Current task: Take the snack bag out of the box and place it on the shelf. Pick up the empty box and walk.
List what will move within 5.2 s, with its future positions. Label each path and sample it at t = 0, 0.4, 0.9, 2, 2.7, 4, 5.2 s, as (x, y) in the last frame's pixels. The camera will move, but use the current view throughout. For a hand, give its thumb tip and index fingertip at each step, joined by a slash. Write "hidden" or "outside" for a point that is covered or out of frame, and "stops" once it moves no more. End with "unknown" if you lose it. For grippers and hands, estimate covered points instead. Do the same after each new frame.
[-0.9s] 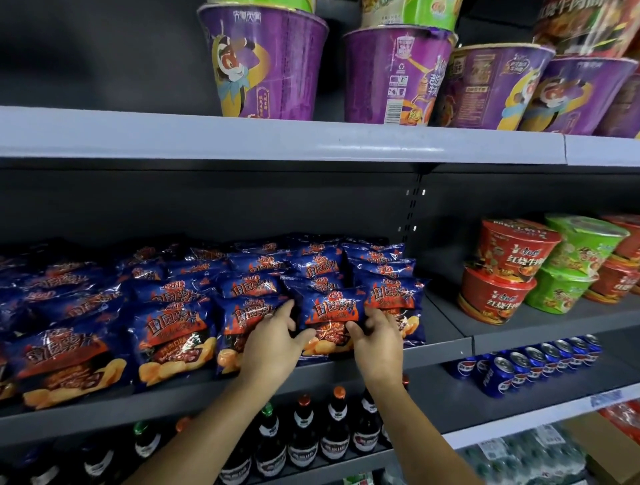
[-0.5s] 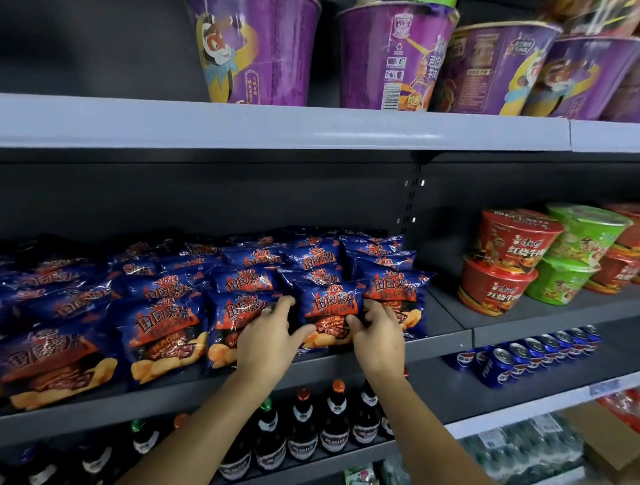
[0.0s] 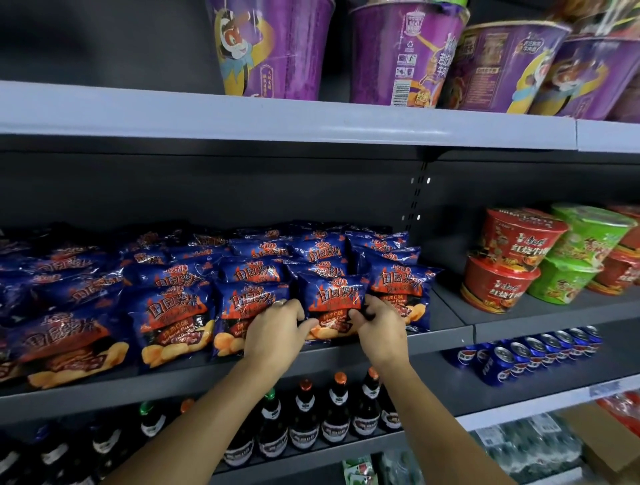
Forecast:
left hand: (317, 313)/(300, 315) (319, 285)/(317, 298) (402, 312)/(399, 332) outside outside outside unknown
right hand: (353, 307)/(361, 295) (394, 279)/(385, 282) (464, 318)/(456, 319) outside outside unknown

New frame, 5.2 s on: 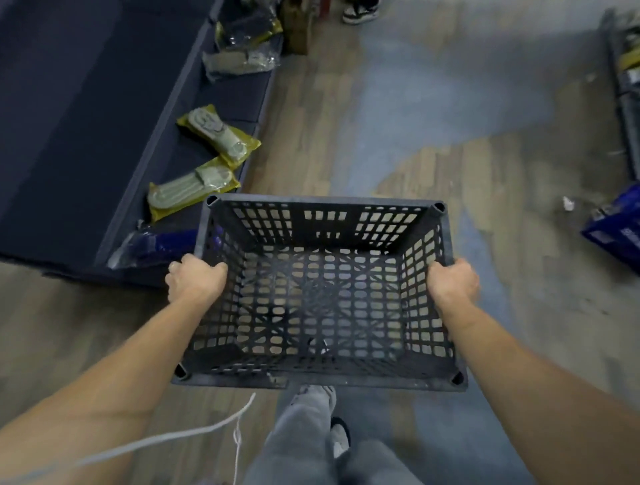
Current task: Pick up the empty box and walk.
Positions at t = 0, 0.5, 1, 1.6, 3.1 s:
black plastic crate: (322, 294) (398, 201) (463, 114) (493, 37) (451, 87)
left hand: (222, 261)/(191, 263) (323, 149)/(297, 151) (399, 68)/(374, 72) (439, 5)/(418, 12) (417, 72)/(407, 75)
right hand: (436, 263)/(444, 270) (503, 196)/(504, 207) (565, 107)/(564, 120) (577, 25)/(575, 35) (500, 84)/(499, 86)

